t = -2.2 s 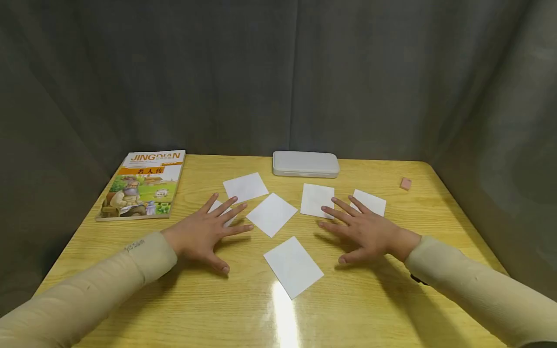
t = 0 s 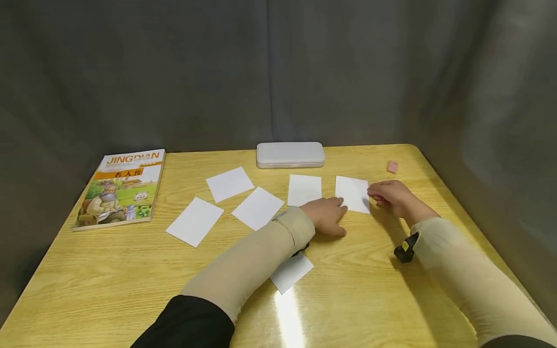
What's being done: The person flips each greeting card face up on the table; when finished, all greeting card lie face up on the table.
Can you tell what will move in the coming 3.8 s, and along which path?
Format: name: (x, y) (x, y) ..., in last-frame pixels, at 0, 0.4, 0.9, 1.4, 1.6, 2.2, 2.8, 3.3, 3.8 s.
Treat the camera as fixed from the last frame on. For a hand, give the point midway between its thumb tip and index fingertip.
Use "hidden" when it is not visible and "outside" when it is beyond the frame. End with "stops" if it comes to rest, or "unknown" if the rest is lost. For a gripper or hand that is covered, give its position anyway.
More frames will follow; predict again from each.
white greeting card with red calligraphy 师恩难忘: (352, 194) (353, 192) (351, 186) (346, 185) (345, 183) (345, 180) (342, 182) (345, 182) (343, 190)
left hand: (344, 216) (343, 215) (337, 193) (330, 183) (329, 181) (324, 174) (322, 181) (322, 184) (319, 178)
right hand: (363, 187) (365, 187) (363, 183) (359, 182) (358, 182) (359, 178) (354, 181) (359, 174) (360, 190)

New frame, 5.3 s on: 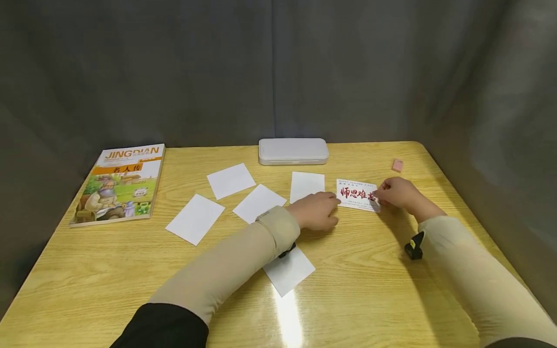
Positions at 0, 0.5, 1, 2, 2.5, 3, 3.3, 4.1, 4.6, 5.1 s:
white greeting card with red calligraphy 师恩难忘: (358, 195) (347, 203) stops
white greeting card with red calligraphy 桃李满天下: (307, 187) (307, 187) (307, 192) (298, 186) (295, 183) (296, 179) (301, 173) (301, 168) (306, 174) (308, 176)
left hand: (336, 208) (306, 204) (303, 208) (296, 184) (287, 167) (288, 165) (290, 163) (289, 162) (290, 169) (290, 169)
right hand: (371, 195) (334, 179) (323, 182) (317, 177) (317, 174) (318, 171) (322, 166) (324, 164) (323, 176) (326, 169)

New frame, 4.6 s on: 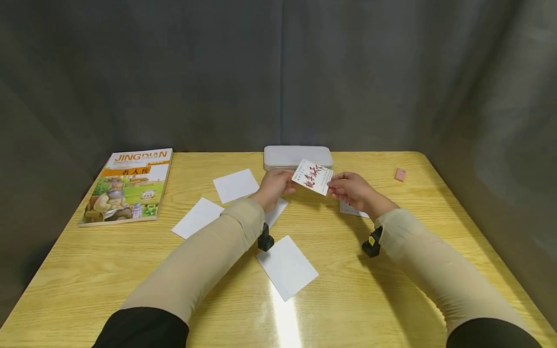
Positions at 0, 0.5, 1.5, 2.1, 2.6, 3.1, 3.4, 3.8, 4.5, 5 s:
white greeting card with red calligraphy 桃李满天下: (312, 177) (314, 178) (309, 181) (304, 186) (288, 192) stops
white greeting card with red calligraphy 老师您辛苦了: (273, 212) (273, 212) (273, 212) (273, 212) (273, 212) (252, 207) (254, 208) (257, 205) (259, 181) (261, 179)
left hand: (295, 175) (294, 175) (312, 198) (310, 202) (273, 211) (272, 231) (272, 232) (269, 221) (246, 183) (247, 179)
right hand: (327, 182) (330, 175) (331, 184) (328, 190) (294, 193) (276, 194) (276, 191) (278, 191) (285, 175) (287, 177)

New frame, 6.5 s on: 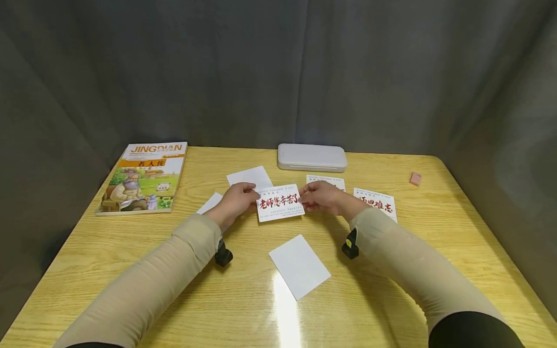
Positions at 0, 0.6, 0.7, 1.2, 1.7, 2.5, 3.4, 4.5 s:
white greeting card with pink carnations: (250, 178) (250, 178) (250, 178) (250, 178) (250, 178) (247, 183) (250, 176) (251, 165)
left hand: (260, 189) (280, 220) (278, 225) (278, 225) (251, 185) (251, 196) (249, 187) (238, 161)
right hand: (298, 197) (299, 205) (299, 205) (297, 204) (279, 176) (266, 172) (270, 169) (274, 163)

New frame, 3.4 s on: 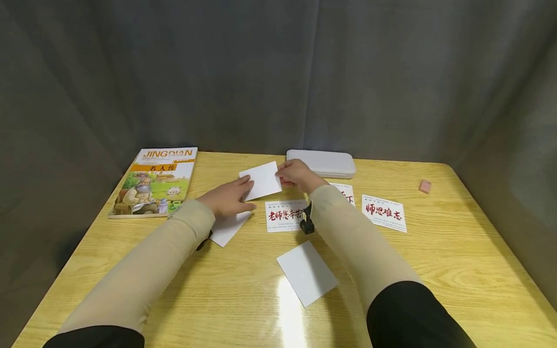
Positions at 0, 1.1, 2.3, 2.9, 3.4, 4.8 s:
left hand: (258, 192) (246, 166) (246, 175) (259, 189) (261, 196) (234, 243)
right hand: (278, 174) (283, 168) (284, 176) (285, 181) (283, 186) (243, 201)

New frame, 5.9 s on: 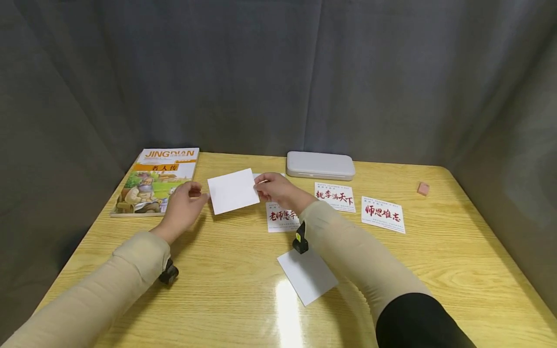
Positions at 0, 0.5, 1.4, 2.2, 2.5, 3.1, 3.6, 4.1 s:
white greeting card with pink blossom branches: (233, 190) (238, 182) (242, 181) (238, 195) (234, 206) (231, 211) (228, 212) (226, 213)
left hand: (213, 191) (221, 183) (222, 179) (220, 189) (224, 193) (244, 215) (242, 218) (250, 223)
right hand: (257, 186) (262, 180) (265, 180) (261, 192) (257, 200) (252, 205) (277, 197) (319, 224)

